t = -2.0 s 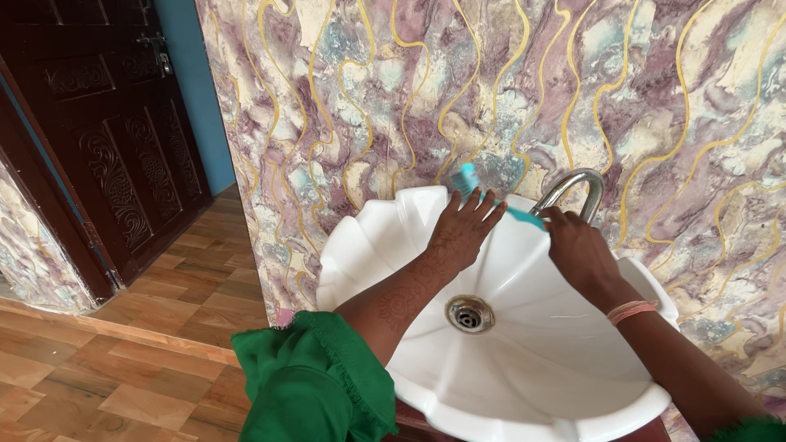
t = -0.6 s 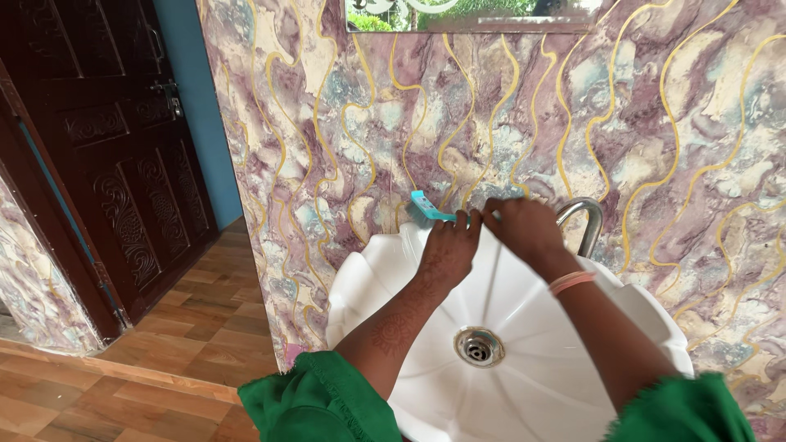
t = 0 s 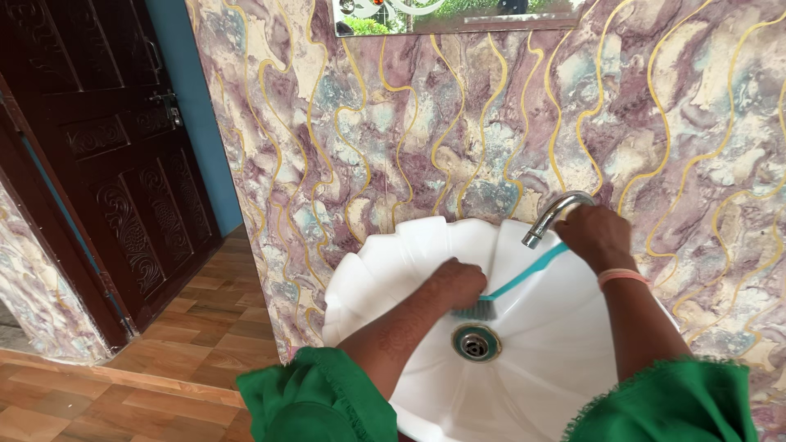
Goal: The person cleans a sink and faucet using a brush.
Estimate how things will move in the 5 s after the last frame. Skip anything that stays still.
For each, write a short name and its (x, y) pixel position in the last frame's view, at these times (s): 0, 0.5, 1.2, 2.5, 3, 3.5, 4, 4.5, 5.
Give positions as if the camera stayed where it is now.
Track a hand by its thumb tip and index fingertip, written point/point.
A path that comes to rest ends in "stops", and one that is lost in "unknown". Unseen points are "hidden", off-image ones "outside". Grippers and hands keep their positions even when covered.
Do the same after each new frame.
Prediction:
turquoise scrub brush: (516, 280) (454, 313) (457, 301) (487, 302) (458, 315) (458, 311) (483, 409) (491, 385) (499, 399)
left hand: (467, 298)/(471, 297) (519, 264)/(529, 256) (464, 228)/(463, 205) (478, 269)/(483, 256) (467, 291)/(454, 281) (465, 338)/(448, 299) (482, 412)/(489, 402) (499, 411)/(482, 375) (501, 434)/(493, 402)
right hand: (556, 222)/(568, 230) (513, 245)/(511, 244) (484, 254)/(504, 260) (527, 273)/(530, 265) (494, 268)/(506, 264) (515, 295)/(509, 268) outside (488, 439)/(497, 411) outside/(487, 430)

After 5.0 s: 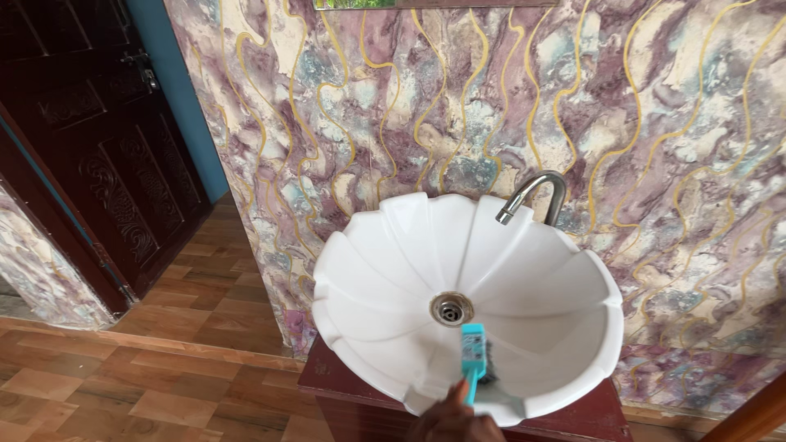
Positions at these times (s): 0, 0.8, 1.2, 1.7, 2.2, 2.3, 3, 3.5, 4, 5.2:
turquoise scrub brush: (473, 378) (533, 341) (520, 323) (560, 318) (582, 321) (575, 322) (558, 331) (590, 342) (603, 356) (541, 289)
left hand: (475, 405)/(470, 378) (537, 384)/(534, 370) (535, 386)/(530, 377) (551, 375)/(527, 321) (561, 376)/(566, 340) (558, 382)/(559, 346) (555, 396)/(561, 358) (585, 435)/(581, 416) outside/(556, 410) (530, 303)/(536, 261)
right hand: (455, 429)/(460, 408) (519, 360)/(516, 343) (505, 363)/(490, 349) (554, 344)/(559, 330) (600, 351)/(603, 351) (594, 354)/(588, 355) (584, 372)/(586, 360) (528, 371)/(535, 359) (538, 416)/(547, 405) (566, 290)/(538, 266)

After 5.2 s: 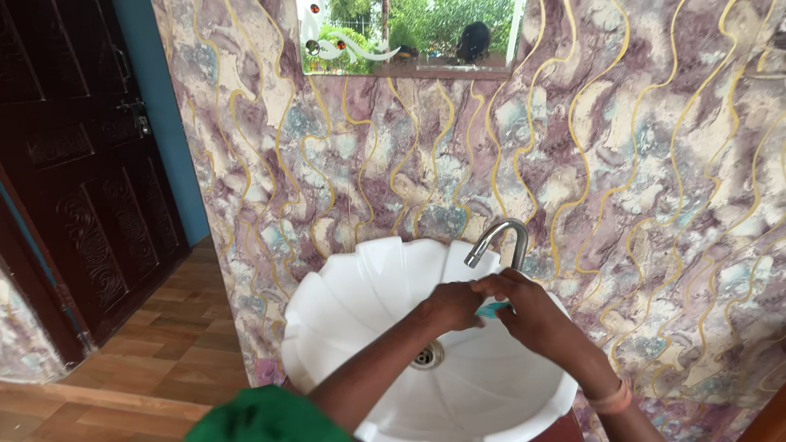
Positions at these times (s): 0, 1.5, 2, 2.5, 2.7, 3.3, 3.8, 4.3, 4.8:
turquoise scrub brush: (486, 312) (476, 300) (448, 299) (418, 296) (424, 282) (468, 305) (430, 315) (436, 274) (437, 302)
left hand: (481, 328)/(486, 289) (480, 329)/(489, 280) (449, 315)/(466, 296) (424, 304)/(429, 297) (430, 305)/(438, 283) (454, 316)/(464, 295) (436, 313)/(439, 312) (455, 314)/(451, 267) (449, 304)/(457, 291)
right hand: (501, 309)/(477, 287) (496, 316)/(499, 299) (485, 315)/(483, 300) (465, 310)/(464, 295) (471, 303)/(481, 293) (499, 286)/(486, 272) (488, 314)/(481, 303) (484, 279)/(486, 271) (488, 296)/(482, 278)

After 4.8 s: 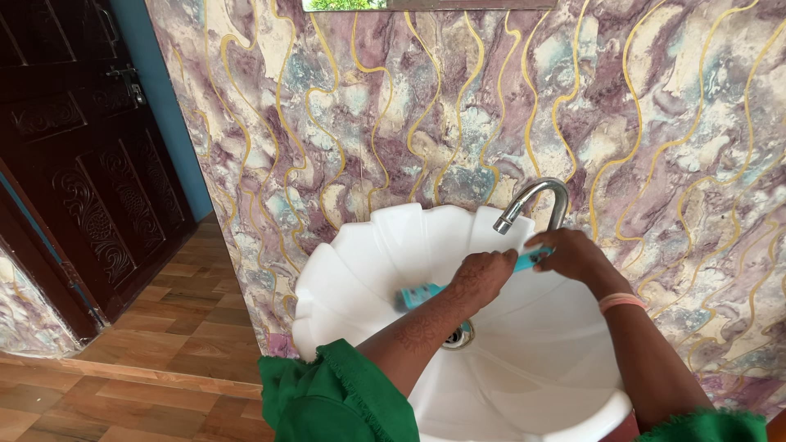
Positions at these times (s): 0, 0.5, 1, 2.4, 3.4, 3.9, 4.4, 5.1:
turquoise scrub brush: (476, 277) (468, 255) (466, 250) (462, 279) (421, 292) (450, 306) (456, 307) (462, 323)
left hand: (491, 280)/(501, 264) (485, 272)/(500, 266) (480, 270)/(497, 268) (481, 277)/(489, 261) (478, 305)/(468, 282) (479, 291)/(466, 277) (479, 292)/(467, 277) (486, 307)/(473, 301)
right hand: (536, 269)/(527, 249) (511, 291)/(507, 280) (509, 307)/(502, 291) (527, 282)/(512, 268) (499, 291)/(486, 276) (500, 289)/(481, 277) (511, 283)/(490, 273) (515, 282)/(498, 266)

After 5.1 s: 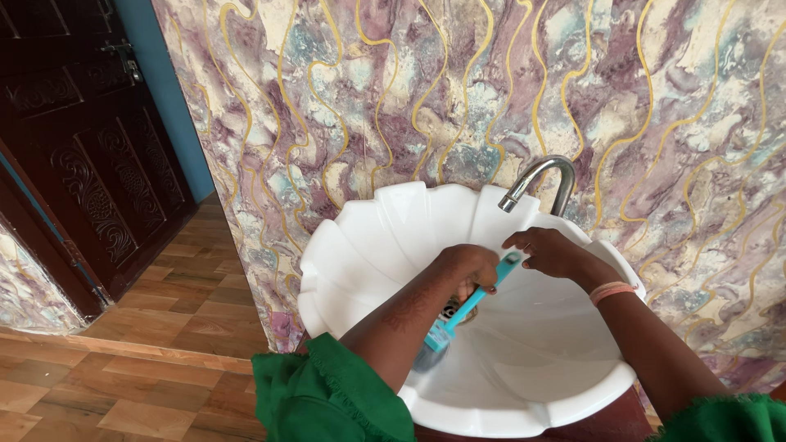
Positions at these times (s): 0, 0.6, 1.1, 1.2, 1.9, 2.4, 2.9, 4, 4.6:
turquoise scrub brush: (469, 304) (438, 313) (460, 317) (444, 299) (501, 301) (507, 303) (523, 278) (616, 260) (595, 247)
left hand: (495, 289)/(481, 283) (453, 280)/(439, 282) (472, 282)/(468, 291) (455, 271)/(455, 280) (512, 267)/(507, 270) (488, 241)/(476, 230) (492, 234)/(483, 230) (490, 247)/(480, 242) (508, 265)/(496, 259)
right hand: (524, 265)/(507, 248) (522, 261)/(511, 253) (520, 254)/(513, 250) (520, 253)/(512, 249) (508, 241)/(512, 254) (494, 250)/(504, 255) (521, 219)/(537, 214) (636, 208)/(683, 200) (613, 230)/(660, 227)

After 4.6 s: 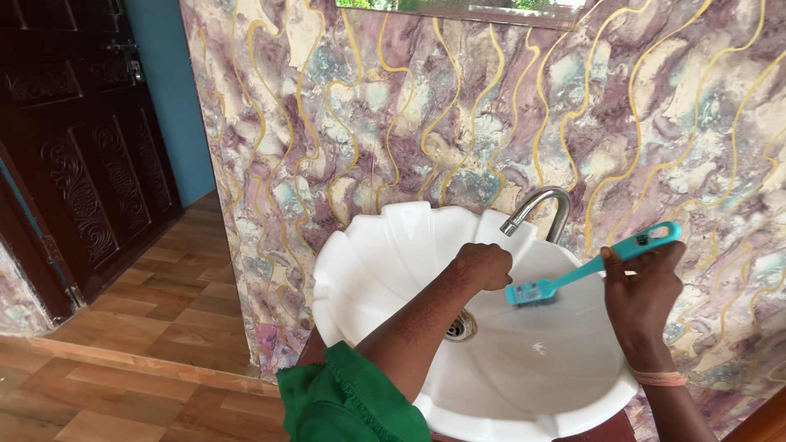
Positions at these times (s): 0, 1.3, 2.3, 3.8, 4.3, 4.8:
turquoise scrub brush: (589, 268) (545, 276) (546, 241) (527, 272) (520, 282) (518, 278)
left hand: (506, 282)/(495, 276) (511, 298)/(492, 287) (503, 290)/(488, 281) (484, 266)/(472, 259) (496, 270)/(482, 263) (499, 269)/(485, 265)
right hand: (605, 252)/(647, 251) (577, 253)/(573, 268) (572, 229)/(572, 238) (552, 249)/(551, 256) (547, 260)/(546, 270) (548, 259)/(546, 271)

